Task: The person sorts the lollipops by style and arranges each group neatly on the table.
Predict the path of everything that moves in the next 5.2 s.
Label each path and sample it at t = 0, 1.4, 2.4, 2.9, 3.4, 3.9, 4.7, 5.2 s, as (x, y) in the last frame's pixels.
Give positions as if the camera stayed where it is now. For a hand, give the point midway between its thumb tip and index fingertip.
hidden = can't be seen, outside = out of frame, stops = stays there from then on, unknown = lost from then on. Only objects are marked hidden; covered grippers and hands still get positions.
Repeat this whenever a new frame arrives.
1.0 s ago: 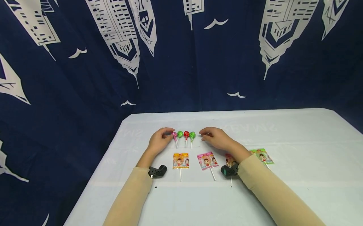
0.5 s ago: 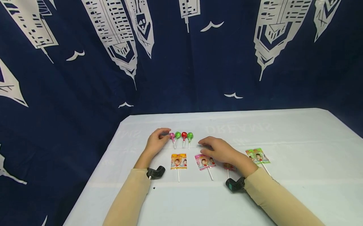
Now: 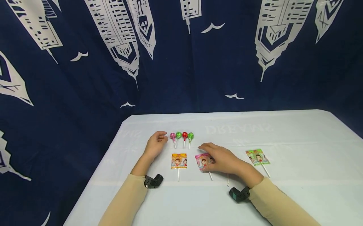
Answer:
flat lollipop in orange packet: (179, 161) (179, 162) (174, 160) (167, 158) stops
flat lollipop in pink packet: (205, 161) (205, 161) (205, 161) (205, 161) (205, 162) (206, 162) (201, 160) (191, 158)
left hand: (171, 135) (180, 161) (174, 159) (168, 157) stops
right hand: (204, 158) (210, 161) (210, 161) (210, 161) (210, 161) (210, 163) (204, 159) (193, 157)

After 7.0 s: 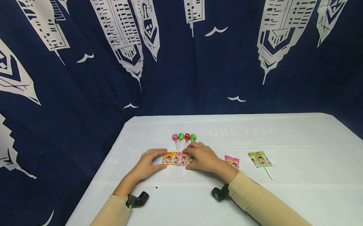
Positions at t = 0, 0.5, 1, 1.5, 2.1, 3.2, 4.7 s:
right hand: (188, 160) (190, 160) (198, 156) (217, 156) (232, 164) (234, 164) (231, 163)

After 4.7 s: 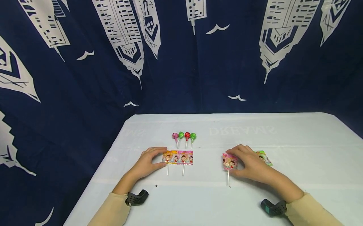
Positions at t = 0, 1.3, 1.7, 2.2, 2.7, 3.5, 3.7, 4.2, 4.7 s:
flat lollipop in pink packet: (230, 161) (217, 161) (218, 162) (214, 162) (204, 159) (199, 158) stops
right hand: (231, 162) (216, 163) (219, 163) (216, 162) (206, 159) (202, 157) (202, 157) (207, 152) (223, 149)

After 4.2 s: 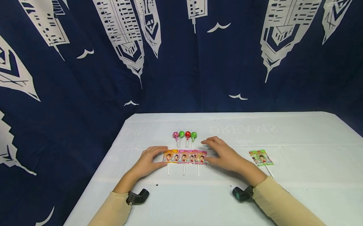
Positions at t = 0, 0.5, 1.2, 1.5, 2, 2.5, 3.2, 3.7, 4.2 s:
right hand: (207, 151) (224, 148) (248, 152) (256, 153) (259, 156) (258, 158) (258, 157) (256, 156) (254, 157)

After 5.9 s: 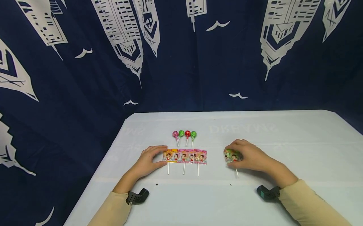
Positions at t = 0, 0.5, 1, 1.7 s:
flat lollipop in green packet: (233, 156) (224, 156) (216, 156) (215, 157)
right hand: (230, 158) (222, 158) (213, 158) (212, 158)

